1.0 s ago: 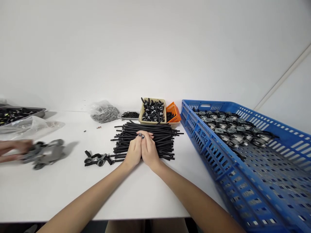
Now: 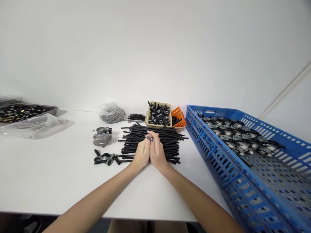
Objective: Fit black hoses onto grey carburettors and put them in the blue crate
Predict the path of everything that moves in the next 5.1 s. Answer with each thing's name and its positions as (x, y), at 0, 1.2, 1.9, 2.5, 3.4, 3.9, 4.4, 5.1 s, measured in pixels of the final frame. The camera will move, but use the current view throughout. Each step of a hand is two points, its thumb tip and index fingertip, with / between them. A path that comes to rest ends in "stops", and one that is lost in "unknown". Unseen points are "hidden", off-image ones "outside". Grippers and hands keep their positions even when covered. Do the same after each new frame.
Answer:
grey carburettor: (102, 137) (102, 137) (102, 137) (105, 136) (160, 157) (158, 161) stops
carburettor cap with black elbow: hidden hidden (178, 134) (177, 136) (175, 139) (170, 143) (168, 144) (169, 145)
left hand: (149, 137)/(159, 135) (163, 155)/(168, 152) (147, 138)/(151, 136) (115, 133)/(104, 129) (163, 165)/(161, 149) (161, 172)/(159, 154) stops
right hand: (152, 141)/(147, 132) (168, 111)/(168, 111) (178, 134)/(178, 135) (176, 135)/(176, 137) (177, 130)/(179, 134) (169, 137)/(175, 140) (167, 142)/(171, 142) (168, 145)/(173, 143)

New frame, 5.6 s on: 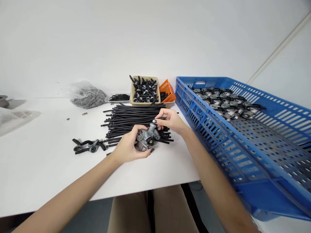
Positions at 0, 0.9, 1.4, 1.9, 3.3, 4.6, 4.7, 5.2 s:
left hand: (148, 149)/(146, 130) (153, 149)/(146, 124) stops
right hand: (154, 122)/(159, 119) (153, 126)/(151, 120) (152, 126)/(153, 121) (149, 127)/(149, 121) (152, 124)/(152, 124) (152, 123)/(147, 110) (151, 122)/(147, 110) (152, 122)/(152, 117)

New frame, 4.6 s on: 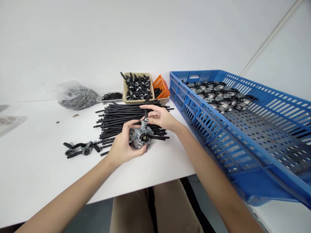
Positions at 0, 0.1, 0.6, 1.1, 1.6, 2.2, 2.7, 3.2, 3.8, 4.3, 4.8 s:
right hand: (145, 121)/(140, 107) (144, 120)/(139, 108) (145, 120)/(145, 115) (146, 121)/(147, 115) (144, 120)/(144, 112) (142, 122)/(149, 115) (143, 119)/(149, 114) (145, 120)/(148, 115) (148, 119)/(146, 108) (147, 120)/(144, 109) (145, 121)/(149, 117)

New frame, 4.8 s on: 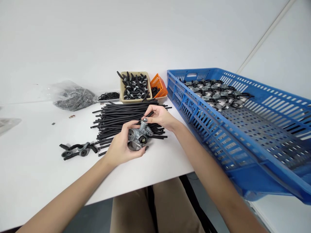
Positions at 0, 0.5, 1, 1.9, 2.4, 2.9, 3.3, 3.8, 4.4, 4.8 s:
left hand: (143, 147)/(137, 122) (143, 147)/(137, 122) (143, 147)/(137, 122) (143, 145)/(131, 114) (143, 145)/(131, 114) (143, 146)/(131, 114) (142, 145)/(131, 115) (145, 149)/(137, 117) stops
right hand: (143, 120)/(146, 116) (140, 121)/(142, 116) (138, 122)/(145, 117) (140, 120)/(140, 114) (144, 124)/(143, 113) (140, 115)/(142, 115) (148, 112)/(148, 112) (141, 112)/(142, 110) (146, 109)/(150, 119) (141, 113)/(138, 111)

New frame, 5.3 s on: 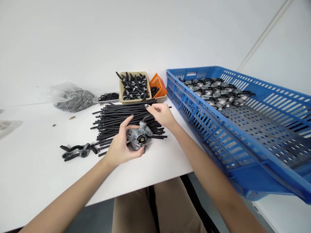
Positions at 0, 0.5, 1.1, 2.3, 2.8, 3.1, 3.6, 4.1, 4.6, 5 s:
grey carburettor: (138, 137) (139, 138) (139, 138) (138, 139) (137, 136) (134, 138) (136, 141) (133, 145) (129, 143) (134, 151)
carburettor cap with black elbow: (145, 118) (145, 119) (145, 118) (141, 118) (142, 117) (142, 113) (137, 118) (133, 120) (129, 119) (142, 128)
left hand: (142, 146)/(133, 116) (142, 147)/(133, 117) (142, 147)/(134, 117) (136, 143)/(131, 116) (142, 144)/(130, 116) (126, 136)/(130, 118) (131, 124)/(141, 127) (128, 124)/(141, 132) (123, 122)/(138, 128) (131, 129)/(143, 134)
right hand: (145, 105)/(156, 114) (141, 111)/(136, 112) (142, 109)/(142, 114) (139, 116)/(133, 110) (139, 116)/(147, 117) (137, 115)/(136, 114) (129, 123)/(131, 118) (131, 123)/(127, 122) (139, 109)/(135, 111) (139, 114)/(135, 112)

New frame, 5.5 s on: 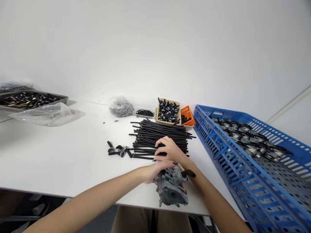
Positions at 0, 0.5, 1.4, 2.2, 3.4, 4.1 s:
grey carburettor: (171, 186) (172, 183) (153, 139) (152, 138) hidden (151, 137)
carburettor cap with black elbow: (188, 173) (189, 169) (150, 120) (148, 120) hidden (147, 119)
long black hose: hidden hidden (195, 132) (193, 137) (207, 168) (205, 153)
left hand: (177, 162)/(184, 173) (177, 160)/(183, 168) (145, 128)/(150, 128) (143, 128)/(149, 129) unknown
right hand: (155, 157)/(156, 156) (184, 133)/(184, 130) (182, 131)/(180, 138) (168, 139)/(170, 145) (166, 145)/(169, 153) (164, 143)/(163, 150)

